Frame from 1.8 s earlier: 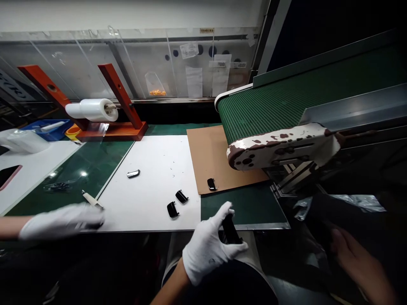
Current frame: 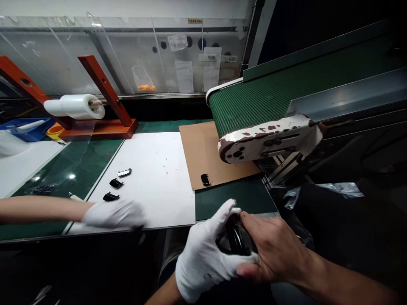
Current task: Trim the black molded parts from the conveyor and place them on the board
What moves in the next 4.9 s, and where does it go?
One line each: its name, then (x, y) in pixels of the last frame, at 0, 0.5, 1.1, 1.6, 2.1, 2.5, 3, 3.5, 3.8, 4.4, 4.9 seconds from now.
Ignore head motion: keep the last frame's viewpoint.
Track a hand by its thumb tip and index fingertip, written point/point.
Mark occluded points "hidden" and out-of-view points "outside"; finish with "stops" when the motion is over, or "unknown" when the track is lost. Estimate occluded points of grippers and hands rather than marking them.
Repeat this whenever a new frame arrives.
glossy black molded part: (236, 236) (235, 234) (233, 232) (228, 228) (226, 227) (212, 210) (188, 202) (172, 197) stops
glossy black molded part: (205, 180) (205, 180) (205, 180) (205, 180) (205, 180) (205, 180) (205, 180) (209, 182) (228, 207) (230, 220) (232, 220)
slim trimming knife: hidden hidden hidden hidden (242, 237) (243, 248) (237, 245) (243, 229) (246, 218) hidden hidden
left hand: (253, 258)/(234, 201) (251, 254)/(232, 201) (252, 248)/(231, 199) (247, 244)/(229, 198) (241, 263)/(222, 196) (219, 221)/(206, 188) (198, 195)/(190, 173) (216, 192)/(209, 170) (239, 224)/(218, 181) (247, 242)/(227, 188) (247, 239)/(227, 188)
right hand: (240, 274)/(236, 227) (241, 270)/(235, 228) (238, 265)/(235, 229) (234, 254)/(242, 242) (224, 262)/(238, 248) (240, 239)/(233, 238) (237, 232)/(227, 232) unknown

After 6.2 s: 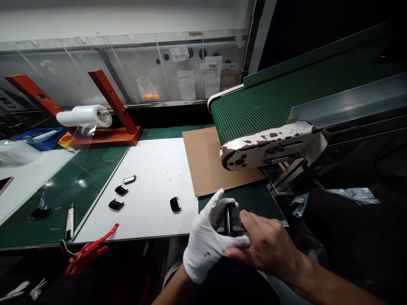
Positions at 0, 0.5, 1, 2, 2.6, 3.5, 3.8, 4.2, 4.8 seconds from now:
glossy black molded part: (229, 220) (238, 231) (236, 233) (231, 232) (228, 228) (227, 228) (226, 227) (222, 225) (230, 234)
left hand: (248, 241)/(222, 191) (258, 269)/(234, 198) (259, 261)/(230, 198) (248, 255)/(223, 197) (243, 246)/(221, 195) (243, 245)/(220, 195) (244, 247)/(218, 194) (240, 244)/(214, 194) (248, 257)/(228, 200)
right hand: (226, 256)/(237, 225) (263, 229)/(250, 237) (255, 297)/(257, 246) (236, 271)/(234, 232) (229, 260)/(230, 218) (228, 259)/(227, 223) (227, 259)/(225, 220) (238, 245)/(234, 231) (234, 233)/(236, 239)

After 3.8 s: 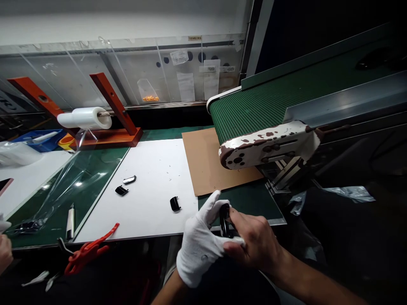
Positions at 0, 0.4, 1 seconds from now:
left hand: (243, 241)/(218, 192) (239, 239)/(214, 191) (247, 252)/(227, 197)
right hand: (226, 251)/(224, 217) (237, 237)/(233, 227) (233, 228)/(235, 234)

